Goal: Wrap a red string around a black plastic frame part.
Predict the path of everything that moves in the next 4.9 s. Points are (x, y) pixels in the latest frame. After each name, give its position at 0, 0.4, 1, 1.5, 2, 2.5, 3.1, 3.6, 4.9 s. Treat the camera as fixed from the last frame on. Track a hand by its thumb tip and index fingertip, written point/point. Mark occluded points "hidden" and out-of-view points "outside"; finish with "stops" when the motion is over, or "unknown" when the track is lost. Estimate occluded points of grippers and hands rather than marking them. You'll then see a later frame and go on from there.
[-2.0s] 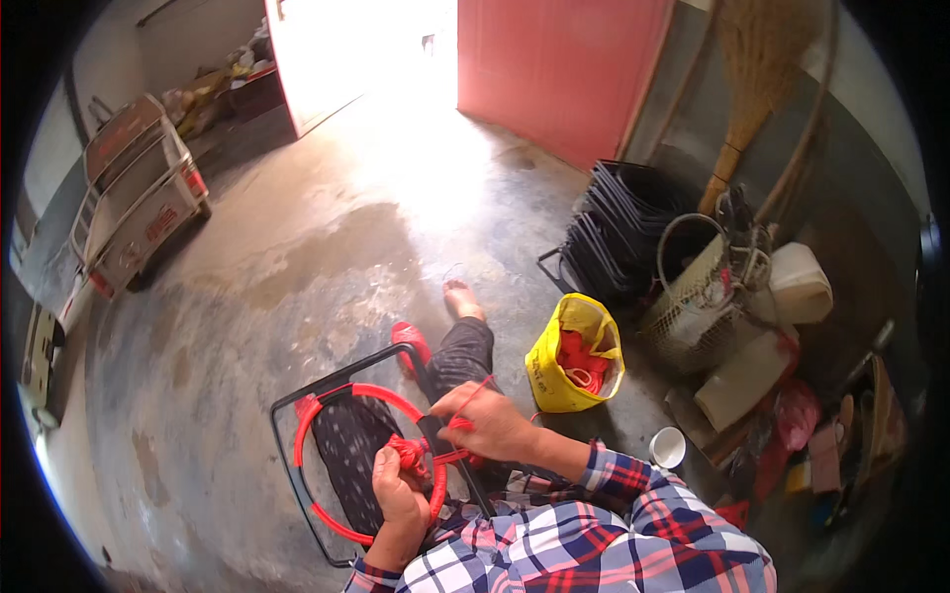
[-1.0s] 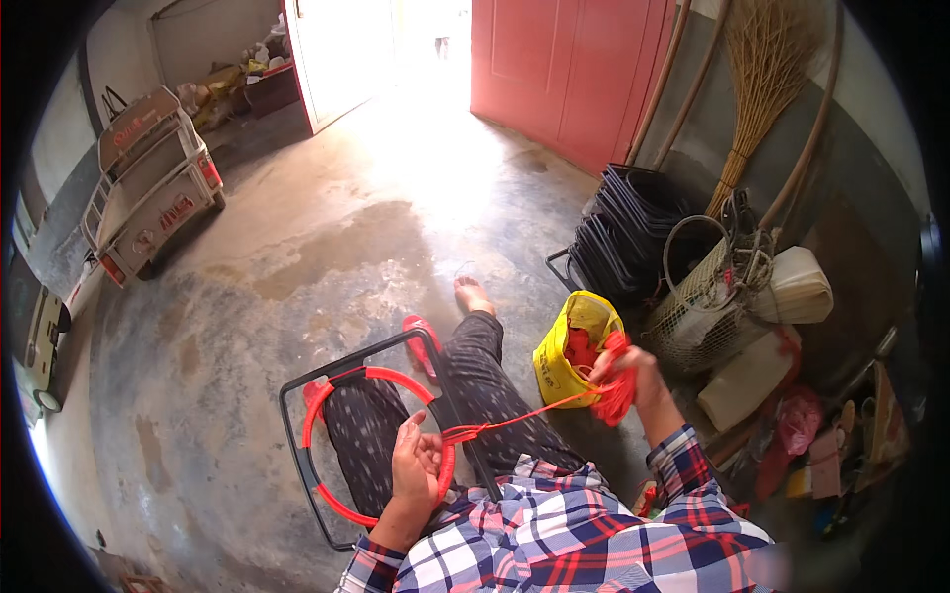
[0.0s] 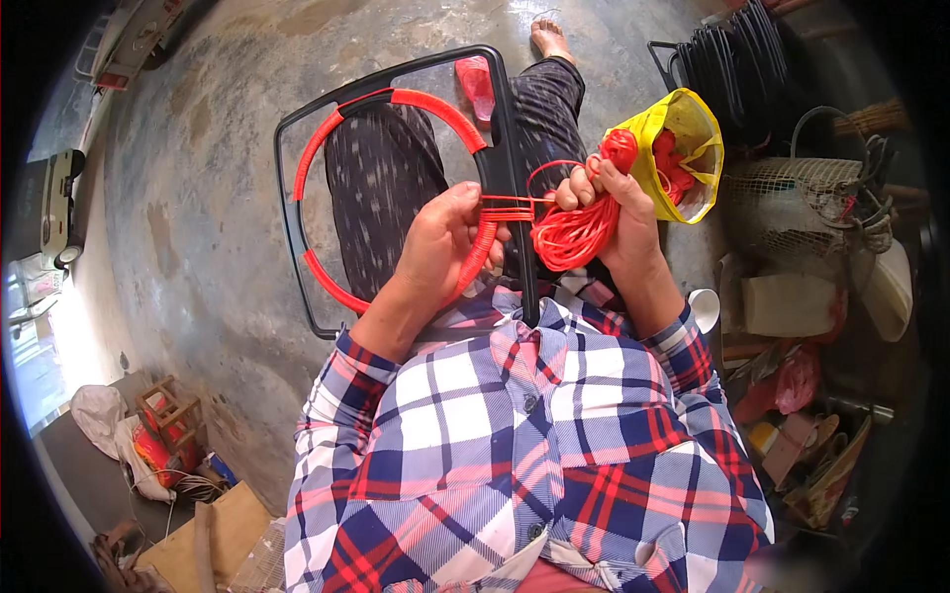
bundle of red string: (588, 211) (571, 217) (554, 229) (558, 230) (554, 214) (553, 211) (553, 212) (574, 224) (484, 163)
left hand: (472, 194)/(491, 202) (480, 211)/(488, 217) (481, 219)/(486, 215) (479, 226)/(500, 226) (478, 228)/(506, 222) (477, 222)/(505, 220) (480, 219)/(498, 222) (488, 205)/(492, 217) (470, 207)/(475, 174)
right hand: (601, 161)/(590, 178) (549, 210)/(552, 199) (543, 232)/(542, 213) (541, 233)/(543, 216) (531, 217)/(535, 203) (529, 212)/(530, 198) (529, 214)/(531, 202) (561, 216)/(559, 209) (509, 174)/(504, 134)

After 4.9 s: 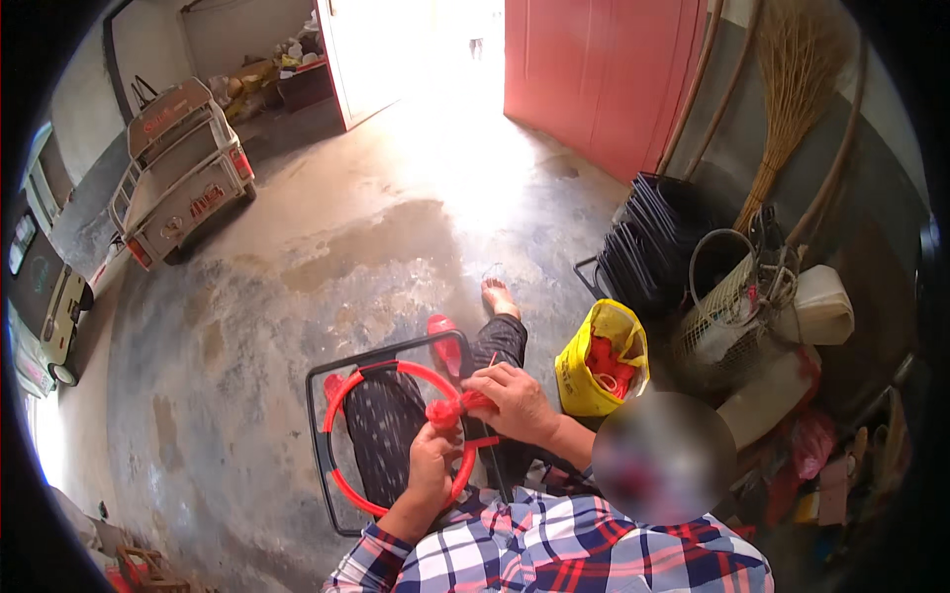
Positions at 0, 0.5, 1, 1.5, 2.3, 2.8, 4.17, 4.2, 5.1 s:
bundle of red string: (456, 408) (458, 410) (444, 420) (518, 414) (555, 421) (534, 429) (564, 426) (565, 428) (633, 396)
left hand: (451, 439)/(452, 416) (455, 442)/(452, 424) (472, 443)/(476, 425) (466, 447)/(471, 437) (461, 441)/(465, 433) (463, 440)/(470, 430) (467, 432)/(476, 428) (468, 433)/(477, 429) (462, 438)/(464, 422)
right hand: (473, 412)/(465, 385) (486, 398)/(483, 385) (497, 451)/(486, 419) (529, 417)/(520, 415) (544, 388)/(529, 390) (515, 415)/(504, 408) (545, 414)/(539, 411) (546, 414)/(541, 410) (636, 363)/(624, 360)

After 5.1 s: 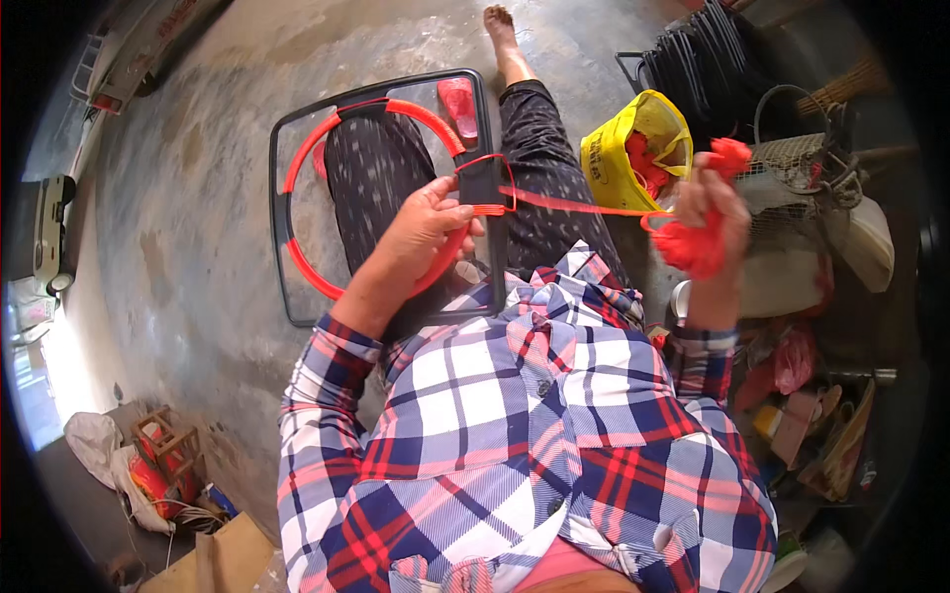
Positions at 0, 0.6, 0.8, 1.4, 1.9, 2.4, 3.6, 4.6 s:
bundle of red string: (699, 212) (562, 209) (601, 200) (642, 224) (708, 199) (536, 252) (625, 239) (633, 224)
left hand: (469, 209)/(473, 187) (476, 220)/(478, 199) (474, 222)/(476, 204) (472, 220)/(472, 216) (460, 202)/(481, 202) (450, 190)/(482, 196) (440, 178)/(471, 172) (447, 209)/(478, 194)
right hand: (713, 173)/(698, 162) (543, 210)/(540, 198) (575, 187)/(567, 172) (639, 208)/(636, 192) (701, 174)/(696, 153) (513, 236)/(489, 190) (646, 205)/(626, 205) (625, 195)/(615, 192)

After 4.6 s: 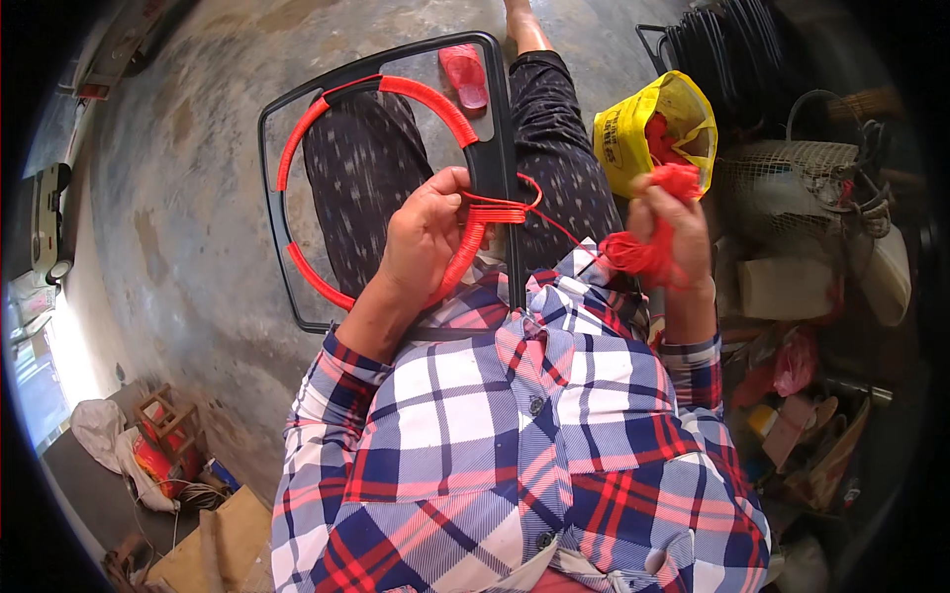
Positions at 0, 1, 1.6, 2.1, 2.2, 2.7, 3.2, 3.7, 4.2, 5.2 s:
bundle of red string: (653, 225) (644, 259) (647, 186) (476, 130) (441, 145) (603, 177) (608, 199) (603, 220) (608, 245) (554, 244)
left hand: (454, 199)/(488, 183) (469, 203)/(483, 206) (474, 203)/(501, 195) (470, 199)/(469, 170) (479, 206)/(480, 176) (477, 202)/(490, 178) (486, 195)/(498, 175) (484, 200)/(493, 183) (490, 206)/(490, 198) (489, 190)/(494, 176)
right hand: (647, 193)/(636, 188) (632, 235)/(644, 246) (636, 179)/(638, 142) (542, 152)/(560, 115) (541, 190)/(547, 159) (638, 204)/(623, 179) (703, 162)/(680, 162) (608, 178)/(607, 158) (597, 199)/(604, 175) (539, 238)/(526, 214)

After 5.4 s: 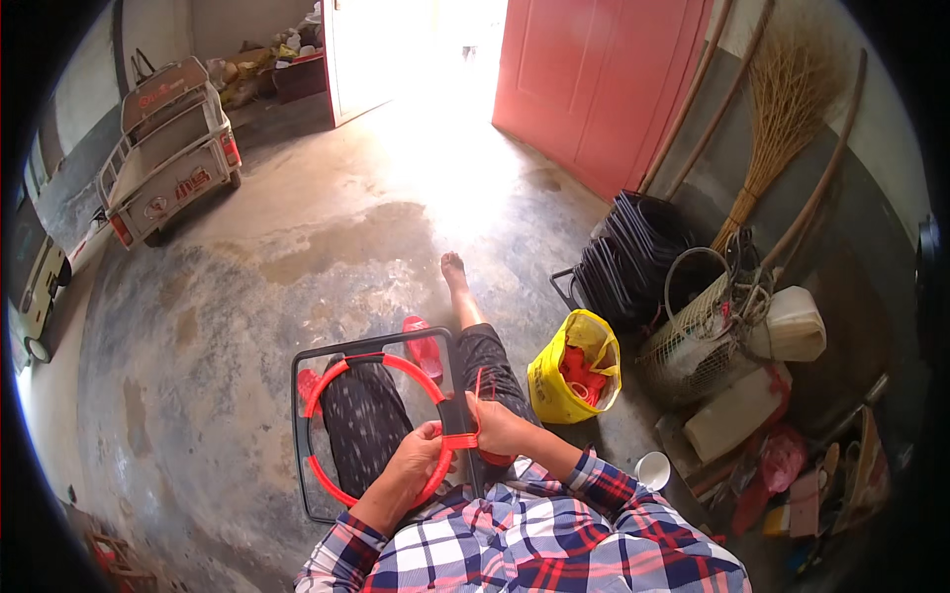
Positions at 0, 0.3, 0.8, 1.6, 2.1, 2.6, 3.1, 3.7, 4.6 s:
bundle of red string: (494, 452) (416, 422) (456, 412) (488, 418) (505, 426) (581, 392) (501, 447) (522, 451) (625, 429)
left hand: (451, 435)/(451, 427) (419, 419)/(415, 418) (417, 434)/(416, 421) (420, 418)/(424, 411) (425, 423)/(432, 411) (428, 419)/(448, 412) (442, 434)/(457, 424) (440, 436)/(449, 440) (444, 432)/(456, 427)
right hand: (459, 438)/(455, 409) (470, 411)/(471, 373) (463, 416)/(460, 403) (493, 417)/(482, 413) (514, 427)/(505, 422) (583, 370)/(583, 373) (481, 443)/(480, 445) (508, 441)/(518, 446) (642, 401)/(639, 406)

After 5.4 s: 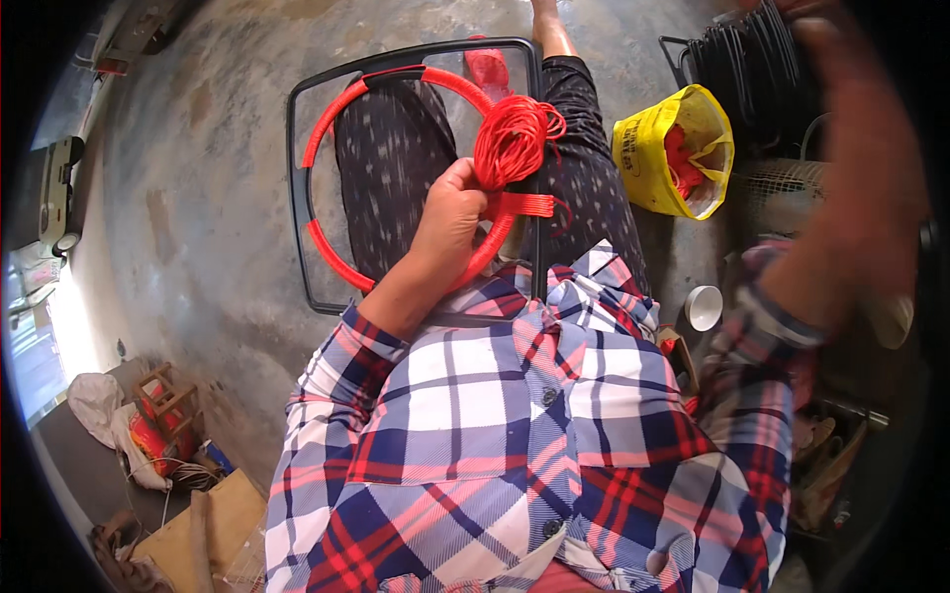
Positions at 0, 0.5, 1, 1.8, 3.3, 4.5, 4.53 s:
black plastic frame with red-wrapped ring: (407, 181) (404, 183) (433, 168) (408, 180) (417, 175) stops
bundle of red string: (514, 144) (503, 146) (521, 145) (451, 152) (602, 208) (575, 235) (575, 234)
left hand: (489, 206)/(503, 164) (482, 207)/(496, 162) (526, 224)/(553, 180) (492, 183)/(497, 163) (520, 200)/(520, 194) (496, 164)/(529, 171) (500, 167)/(528, 174)
right hand: (634, 55)/(637, 18) outside outside (724, 91)/(700, 54) (582, 207)/(582, 186) (550, 222)/(535, 177) (551, 218)/(536, 169)

